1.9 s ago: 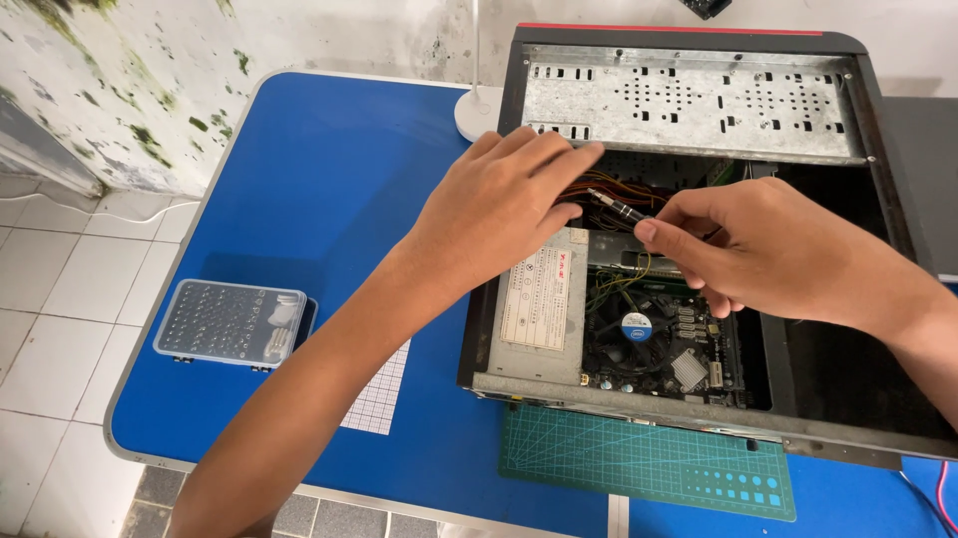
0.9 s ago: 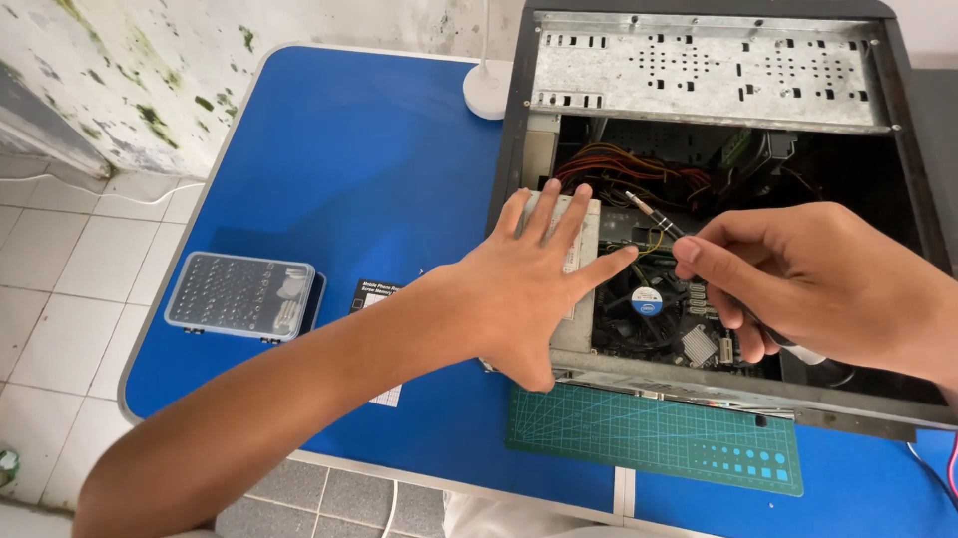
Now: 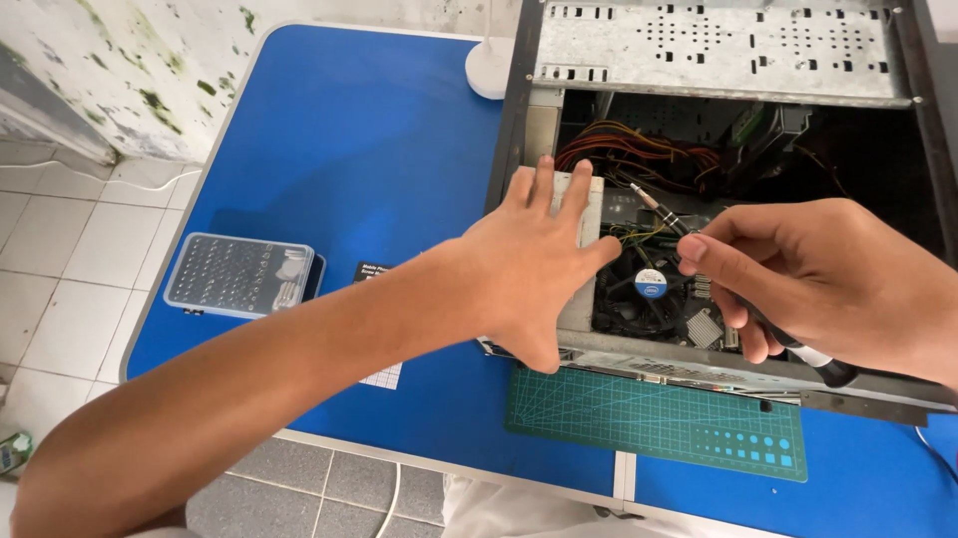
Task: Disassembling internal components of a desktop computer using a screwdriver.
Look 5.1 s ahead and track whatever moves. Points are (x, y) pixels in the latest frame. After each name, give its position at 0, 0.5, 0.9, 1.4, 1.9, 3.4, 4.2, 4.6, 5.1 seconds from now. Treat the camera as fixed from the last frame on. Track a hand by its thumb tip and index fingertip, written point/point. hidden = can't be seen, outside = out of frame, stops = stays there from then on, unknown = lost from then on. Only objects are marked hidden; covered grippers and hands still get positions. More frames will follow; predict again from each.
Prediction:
black and silver screwdriver: (729, 278) (730, 287) (733, 293) (744, 290) (744, 289) (760, 314) (647, 420) (593, 435) (578, 428)
left hand: (543, 363)/(613, 244) (558, 354)/(622, 289) (558, 376)/(629, 227) (565, 332)/(626, 213) (566, 328)/(622, 269) (589, 335)/(625, 242) (630, 229)/(622, 172) (633, 215)/(620, 152) (624, 204)/(610, 143)
right hand: (686, 250)/(706, 312) (687, 263)/(695, 313) (691, 267)/(703, 325) (703, 268)/(715, 319) (702, 263)/(735, 331) (724, 277)/(707, 320) (637, 393)/(605, 441) (576, 410)/(562, 466) (564, 403)/(557, 450)

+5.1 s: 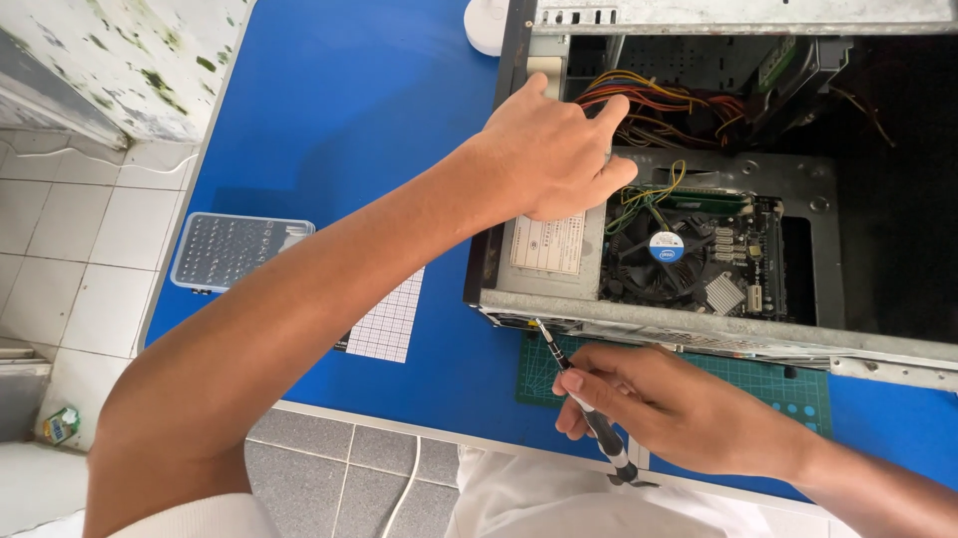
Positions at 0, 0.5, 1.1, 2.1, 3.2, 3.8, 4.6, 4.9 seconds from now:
black and silver screwdriver: (582, 400) (581, 398) (561, 396) (533, 405) (519, 404) stops
grey power supply unit: (554, 223) (553, 224) (552, 225) (556, 221) (566, 204) (562, 217) stops
left hand: (632, 161)/(617, 95) (621, 150)/(601, 126) (620, 137)/(596, 134) (576, 124)/(646, 112) (609, 100)/(645, 96) (592, 116)/(591, 129) (592, 118)/(637, 118) (662, 128)/(584, 155)
right hand: (567, 376)/(561, 423) (567, 378)/(561, 421) (544, 378)/(543, 408) (517, 381)/(515, 410) (510, 376)/(506, 405) stops

